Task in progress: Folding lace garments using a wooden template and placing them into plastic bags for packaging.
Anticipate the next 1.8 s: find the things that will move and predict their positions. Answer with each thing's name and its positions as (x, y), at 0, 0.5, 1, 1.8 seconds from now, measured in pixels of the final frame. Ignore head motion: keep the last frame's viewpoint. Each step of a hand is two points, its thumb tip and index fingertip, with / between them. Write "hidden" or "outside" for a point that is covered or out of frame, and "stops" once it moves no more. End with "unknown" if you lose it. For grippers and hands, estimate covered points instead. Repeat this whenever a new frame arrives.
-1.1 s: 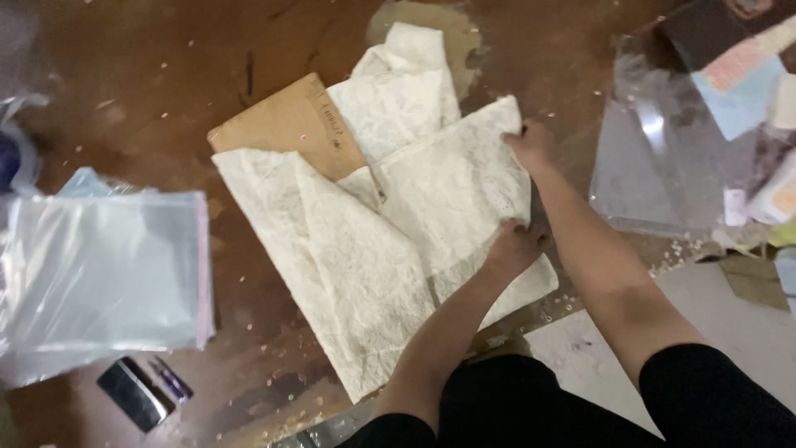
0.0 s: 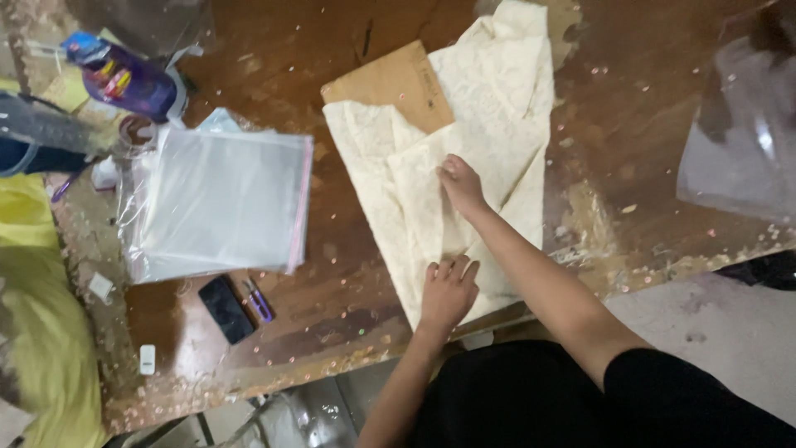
cream lace garment: (448, 187) (438, 184) (417, 207) (411, 212)
left hand: (469, 278)/(474, 259) (503, 269)/(494, 268) (445, 327)/(440, 325) (428, 177)/(426, 150)
right hand: (442, 165)/(452, 156) (476, 81)/(497, 64) (382, 279)/(372, 260) (434, 303)/(427, 275)

